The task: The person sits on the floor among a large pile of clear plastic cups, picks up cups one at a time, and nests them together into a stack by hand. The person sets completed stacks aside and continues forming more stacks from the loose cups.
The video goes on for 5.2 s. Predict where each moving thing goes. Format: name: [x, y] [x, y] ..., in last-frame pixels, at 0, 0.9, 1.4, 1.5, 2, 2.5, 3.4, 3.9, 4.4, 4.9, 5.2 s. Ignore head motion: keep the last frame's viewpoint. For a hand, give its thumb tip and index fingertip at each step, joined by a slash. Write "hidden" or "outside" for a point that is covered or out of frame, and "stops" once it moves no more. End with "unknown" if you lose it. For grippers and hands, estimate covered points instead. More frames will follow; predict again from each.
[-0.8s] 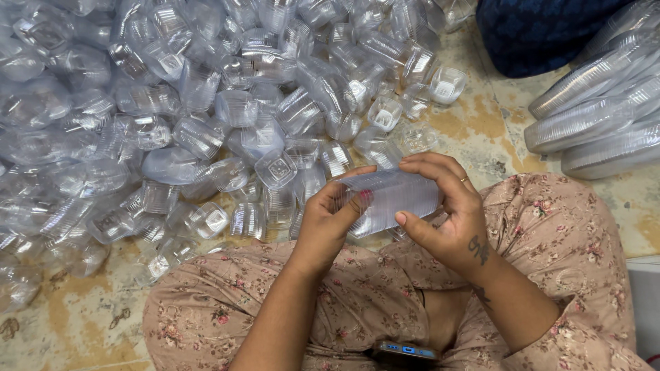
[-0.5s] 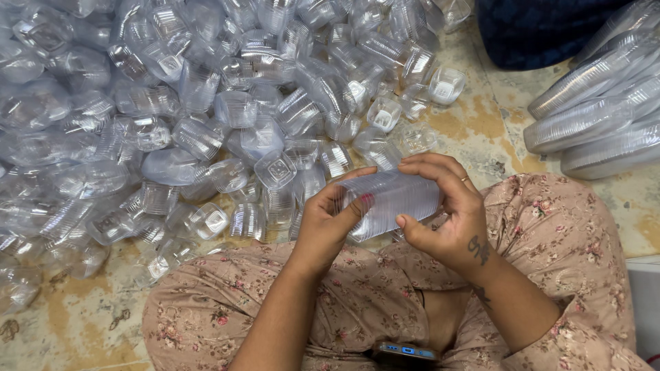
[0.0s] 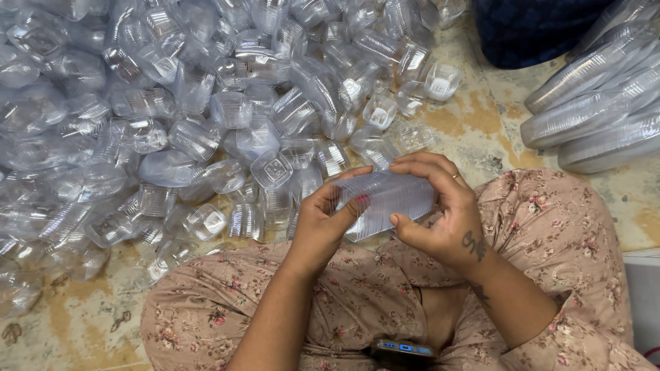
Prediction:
stack of nested clear plastic cups: [385, 202] [385, 203] [384, 204] [384, 204] [386, 206] [386, 209] [380, 214] [369, 210] [387, 238] [400, 232] [411, 235]
left hand: [366, 200]/[368, 172] [369, 203]/[370, 174] [370, 203]/[370, 175] [369, 204]/[370, 175] [370, 205]/[371, 177] [370, 205]/[372, 180] [372, 208]/[369, 187] [389, 226]/[344, 193] [393, 228]/[363, 200] [401, 210]/[371, 202] [422, 219]/[391, 202]
right hand: [395, 220]/[396, 170] [392, 220]/[395, 172] [388, 222]/[392, 173] [388, 222]/[391, 173] [385, 223]/[389, 175] [382, 226]/[391, 177] [379, 222]/[382, 187] [393, 203]/[379, 181] [400, 217]/[381, 196] [417, 198]/[404, 185] [437, 204]/[415, 181]

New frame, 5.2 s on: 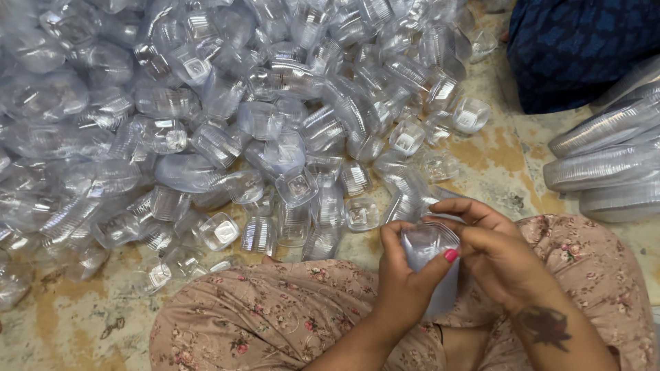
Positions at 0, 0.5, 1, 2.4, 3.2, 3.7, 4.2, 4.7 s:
stack of nested clear plastic cups: [431, 266] [451, 322] [436, 345] [446, 331] [430, 296] [424, 297] [417, 294] [415, 285]
clear square plastic cup: [439, 166] [439, 166] [439, 166] [472, 179] [445, 212] hidden hidden hidden
clear square plastic cup: [438, 128] [438, 128] [438, 128] [438, 128] [438, 128] [438, 128] [436, 125] [441, 161]
left hand: [445, 252]/[411, 229] [476, 301]/[456, 280] [478, 330]/[467, 302] [476, 290]/[458, 270] [443, 224]/[439, 238] [425, 225]/[419, 228] [414, 225]/[410, 234] [413, 215]/[411, 224]
right hand: [459, 237]/[437, 210] [473, 218]/[461, 205] [415, 254]/[408, 249] [503, 193]/[488, 184] [479, 212]/[465, 211] [480, 166]/[473, 158] [429, 136]/[436, 132] [451, 161]/[445, 155]

